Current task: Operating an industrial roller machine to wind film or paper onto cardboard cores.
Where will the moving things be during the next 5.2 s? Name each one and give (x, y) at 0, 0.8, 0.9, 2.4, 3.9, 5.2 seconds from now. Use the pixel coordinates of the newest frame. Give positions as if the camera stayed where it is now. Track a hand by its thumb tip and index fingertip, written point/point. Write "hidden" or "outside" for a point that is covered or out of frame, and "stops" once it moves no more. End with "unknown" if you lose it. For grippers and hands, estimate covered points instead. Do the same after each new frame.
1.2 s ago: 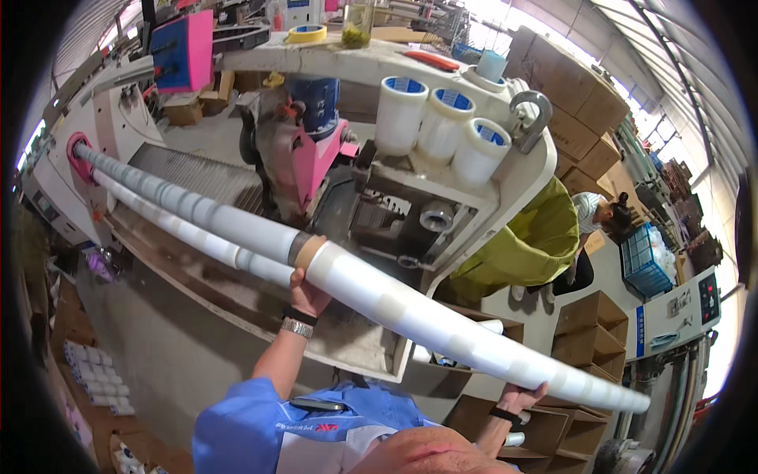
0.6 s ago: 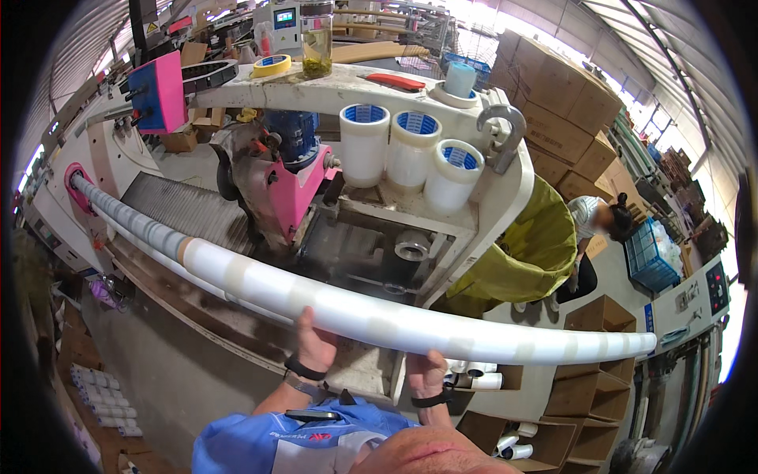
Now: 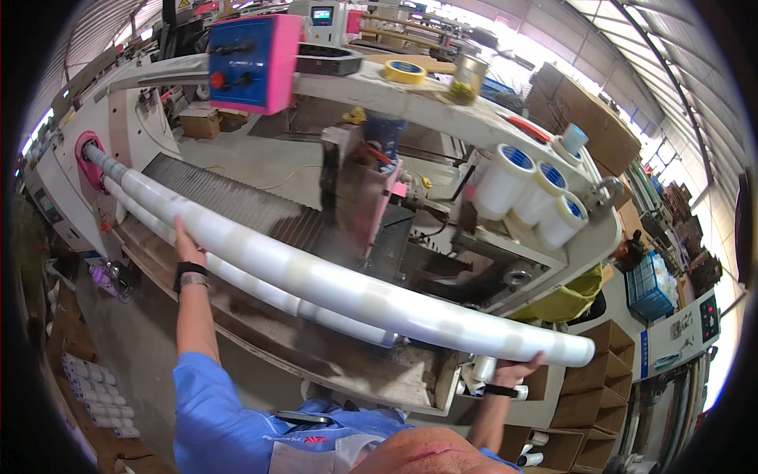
long white film roll on cardboard core: (320, 282) (188, 223) (190, 224) (181, 212) (181, 212) (187, 216)
left hand: (177, 217)/(193, 217) (161, 194)/(163, 197) (161, 194)/(162, 198) (254, 43)/(255, 44) (240, 127)/(249, 85) (189, 188)/(186, 173)
right hand: (542, 353)/(533, 333) (301, 329)/(307, 307) (300, 327)/(307, 306) (310, 348)/(319, 337) (344, 419)/(345, 419) (355, 407)/(353, 407)

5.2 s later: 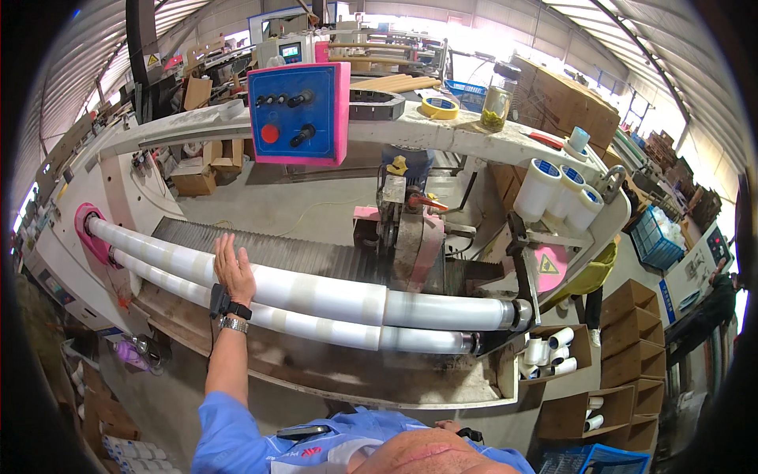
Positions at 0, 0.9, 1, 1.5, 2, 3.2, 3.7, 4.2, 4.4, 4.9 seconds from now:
long white film roll on cardboard core: (251, 282) (242, 278) (243, 278) (246, 277) (241, 284) (263, 293) stops
left hand: (241, 251)/(231, 237) (251, 246)/(239, 231) (250, 246)/(239, 231) (247, 242)/(236, 229) (242, 247)/(232, 233) (324, 121)/(318, 119) (304, 121)/(298, 120) (311, 128)/(308, 129) (310, 127)/(305, 124) (333, 125)/(309, 93)
right hand: (434, 421)/(431, 421) (410, 458)/(409, 458) (410, 467)/(410, 468) (437, 440)/(436, 441) (427, 465)/(425, 462) (427, 473)/(427, 472) (429, 468)/(429, 465) (424, 462)/(424, 459) (422, 457)/(422, 453) (415, 445)/(416, 442)

